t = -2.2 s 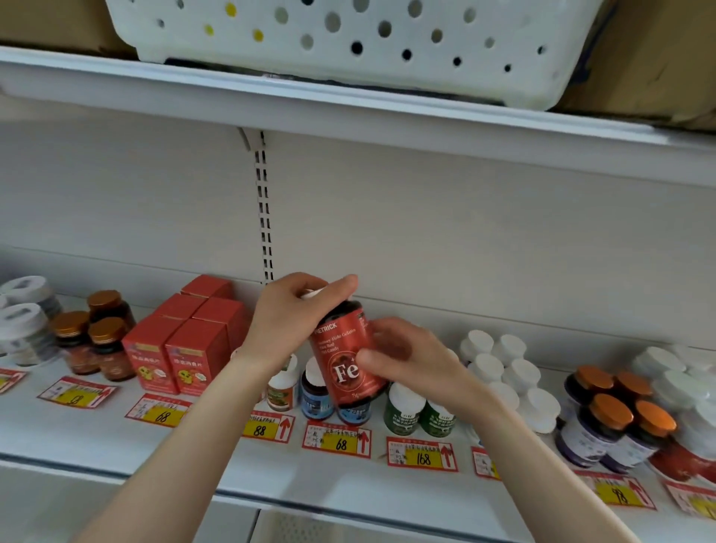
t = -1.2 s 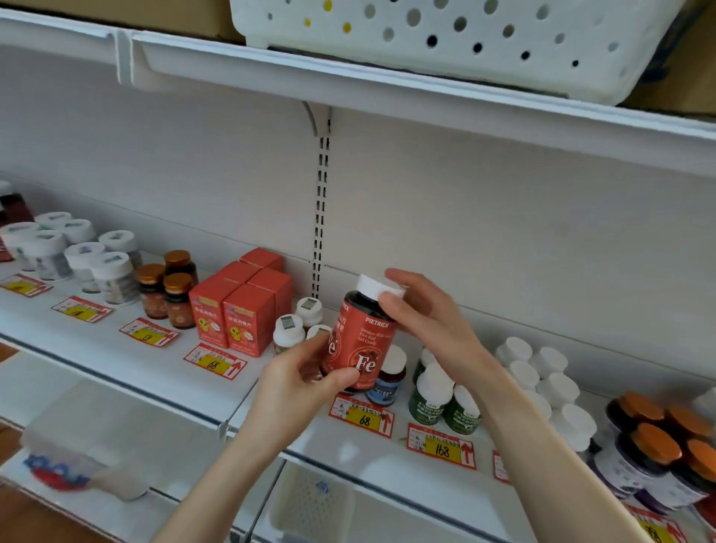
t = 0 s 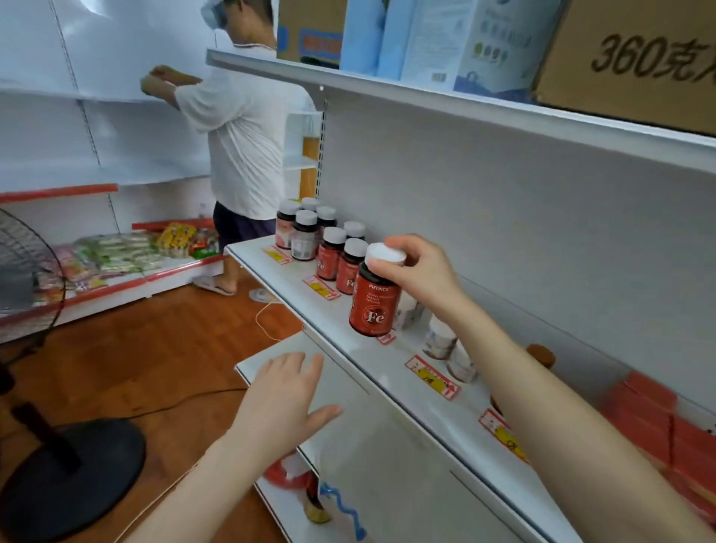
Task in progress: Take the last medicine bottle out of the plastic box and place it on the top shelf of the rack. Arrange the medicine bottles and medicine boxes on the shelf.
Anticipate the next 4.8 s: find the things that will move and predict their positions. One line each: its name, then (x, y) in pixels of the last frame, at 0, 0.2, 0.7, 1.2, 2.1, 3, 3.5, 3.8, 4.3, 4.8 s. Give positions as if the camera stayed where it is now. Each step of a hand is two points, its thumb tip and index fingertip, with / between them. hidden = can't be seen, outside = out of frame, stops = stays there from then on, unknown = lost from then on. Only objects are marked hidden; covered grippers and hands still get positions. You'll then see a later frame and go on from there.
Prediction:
red Fe bottle with white cap: (376, 291) (364, 255) (383, 218) (377, 250) stops
left hand: (338, 421)/(315, 366) (324, 369)/(306, 326) (314, 325)/(306, 293) (306, 338)/(305, 306) (306, 331)/(304, 311) (291, 476)/(287, 470) (264, 504)/(281, 481) (286, 492)/(298, 473) (277, 450)/(277, 433) (203, 373)/(205, 356)
right hand: (368, 260)/(380, 240) (357, 226)/(370, 212) (375, 196)/(397, 187) (364, 237)/(381, 237) (389, 237)/(395, 236) (430, 409)/(437, 399) (411, 501)/(418, 495) (413, 509)/(424, 506) (396, 447)/(409, 442) (299, 331)/(308, 323)

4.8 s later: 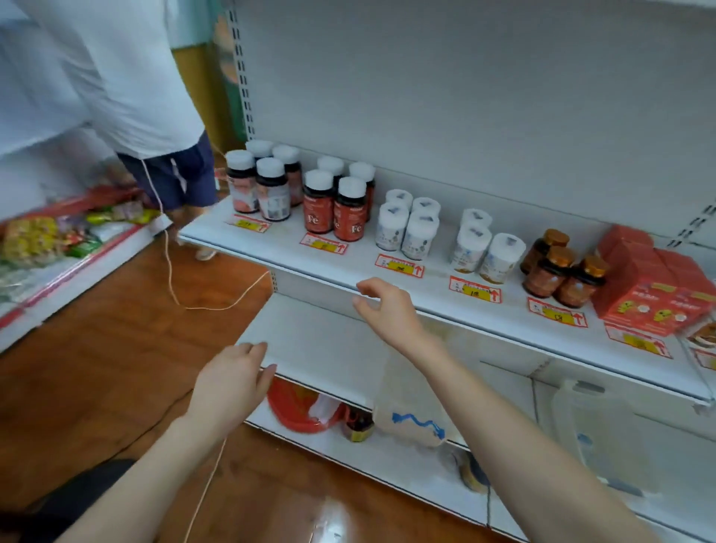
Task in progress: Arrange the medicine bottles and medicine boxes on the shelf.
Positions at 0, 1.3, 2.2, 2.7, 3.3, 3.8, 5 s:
left hand: (265, 383)/(256, 365) (235, 168)/(233, 142) (244, 164)/(247, 145) (247, 164)/(249, 147) (268, 149)/(269, 140) (248, 126)/(255, 129) (239, 138)/(246, 133)
right hand: (357, 298)/(357, 287) (258, 166)/(279, 153) (258, 163)/(269, 156) (257, 165)/(269, 156) (271, 150)/(286, 147) (274, 133)/(292, 134) (269, 149)/(291, 145)

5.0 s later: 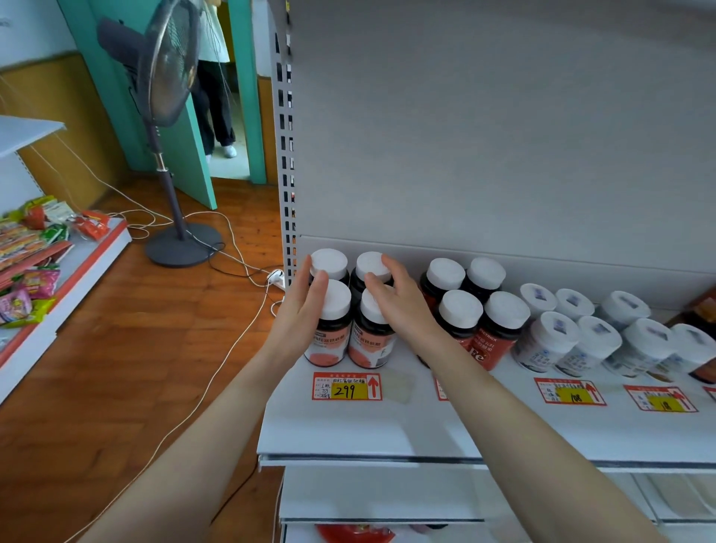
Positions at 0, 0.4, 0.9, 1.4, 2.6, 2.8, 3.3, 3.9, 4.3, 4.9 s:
red Fe bottle with white cap: (496, 330) (496, 330) (496, 330) (496, 330) (496, 335) (495, 335) (493, 333) (504, 333) (504, 335) (520, 337)
left hand: (325, 268)/(312, 246) (322, 267)/(309, 248) (323, 267)/(332, 256) (427, 297)/(407, 270) (474, 317)/(465, 287) (482, 316)/(468, 286) (465, 276)/(445, 267) (462, 266)/(444, 245) (461, 280)/(444, 254) (457, 278)/(439, 268)
right hand: (367, 271)/(379, 251) (374, 264)/(386, 247) (373, 271)/(385, 255) (508, 192)/(510, 217) (501, 319)/(480, 292) (501, 319)/(479, 292) (476, 275)/(472, 254) (505, 268)/(501, 252) (499, 284)/(495, 267) (509, 274)/(503, 261)

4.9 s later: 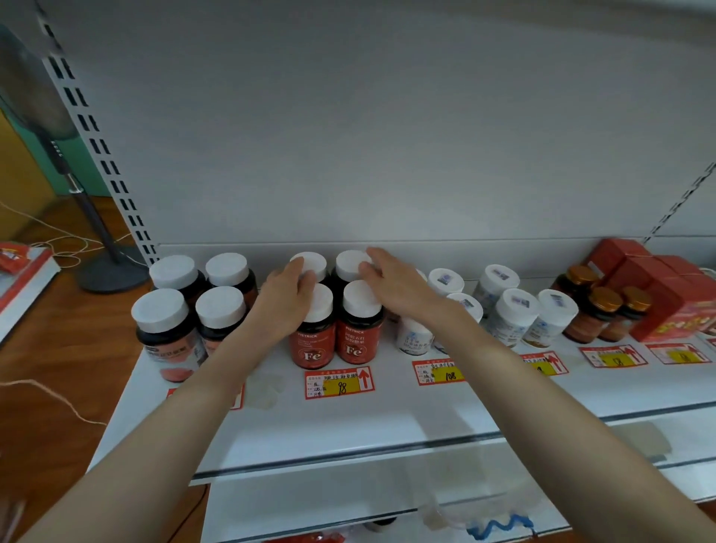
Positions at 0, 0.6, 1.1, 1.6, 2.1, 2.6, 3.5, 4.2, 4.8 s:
red Fe bottle with white cap: (313, 328) (294, 326) stops
small white medicine bottle: (415, 333) (422, 326) (419, 324) (426, 325) (423, 325) (423, 325) (426, 326) (427, 327) (420, 318)
left hand: (309, 270)/(301, 262) (436, 310)/(426, 293) (423, 316)/(416, 308) (431, 314)/(422, 313) (416, 263)/(403, 268) (415, 273)/(407, 277) (441, 305)/(423, 300) (445, 299)/(428, 291) (533, 303)/(516, 280)
right hand: (363, 260)/(366, 247) (453, 300)/(446, 282) (460, 315)/(455, 307) (464, 316)/(465, 311) (453, 273)/(449, 261) (440, 280)/(439, 265) (464, 318)/(451, 288) (467, 299)/(455, 270) (554, 290)/(541, 266)

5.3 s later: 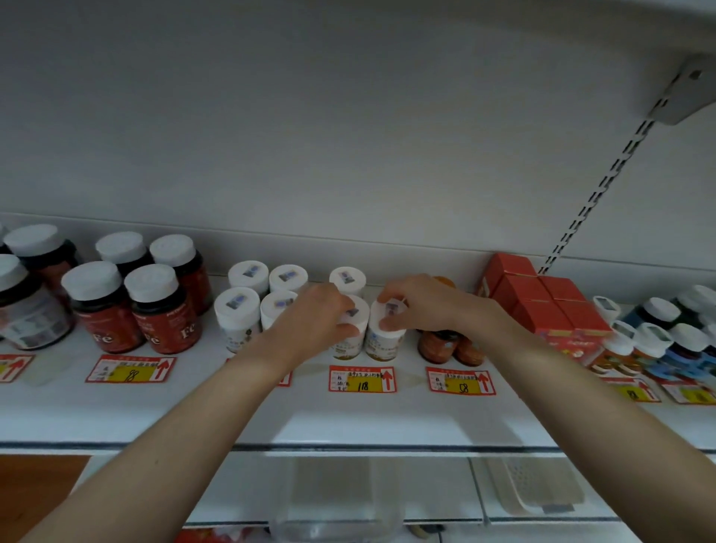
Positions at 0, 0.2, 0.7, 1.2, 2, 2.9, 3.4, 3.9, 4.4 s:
left hand: (357, 321)/(352, 308) (358, 323)/(355, 305) (353, 266)/(339, 258) (365, 279)/(354, 273) (377, 253)/(367, 250) (462, 321)/(456, 314) (463, 319)/(455, 320) (459, 276)/(445, 259) (462, 290)/(442, 285)
right hand: (378, 319)/(375, 293) (377, 320)/(374, 294) (377, 323)/(375, 296) (383, 326)/(377, 302) (389, 318)/(384, 301) (482, 324)/(475, 307) (486, 323)/(479, 318) (488, 325)/(475, 312) (488, 324)/(474, 311)

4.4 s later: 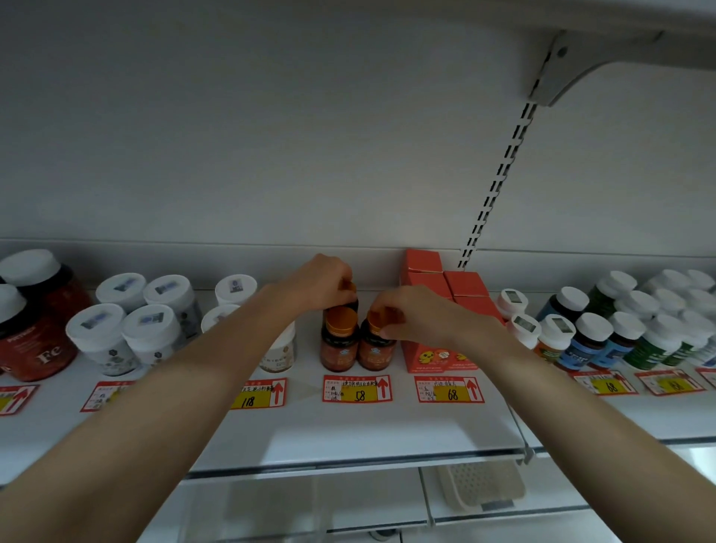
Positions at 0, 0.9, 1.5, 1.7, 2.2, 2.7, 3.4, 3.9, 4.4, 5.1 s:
left hand: (358, 291)/(342, 287) (390, 263)/(381, 255) (461, 334)/(450, 301) (453, 333)/(446, 309) (441, 345)/(433, 335) (453, 321)/(442, 311) (429, 274)/(417, 276) (429, 275)/(417, 278) (404, 252)/(396, 259) (417, 262)/(413, 261)
right hand: (377, 327)/(368, 314) (400, 363)/(394, 358) (494, 326)/(488, 306) (482, 332)/(470, 305) (477, 327)/(469, 322) (484, 318)/(472, 308) (462, 272)/(455, 271) (462, 273)/(452, 274) (449, 254)/(445, 269) (439, 258)/(422, 255)

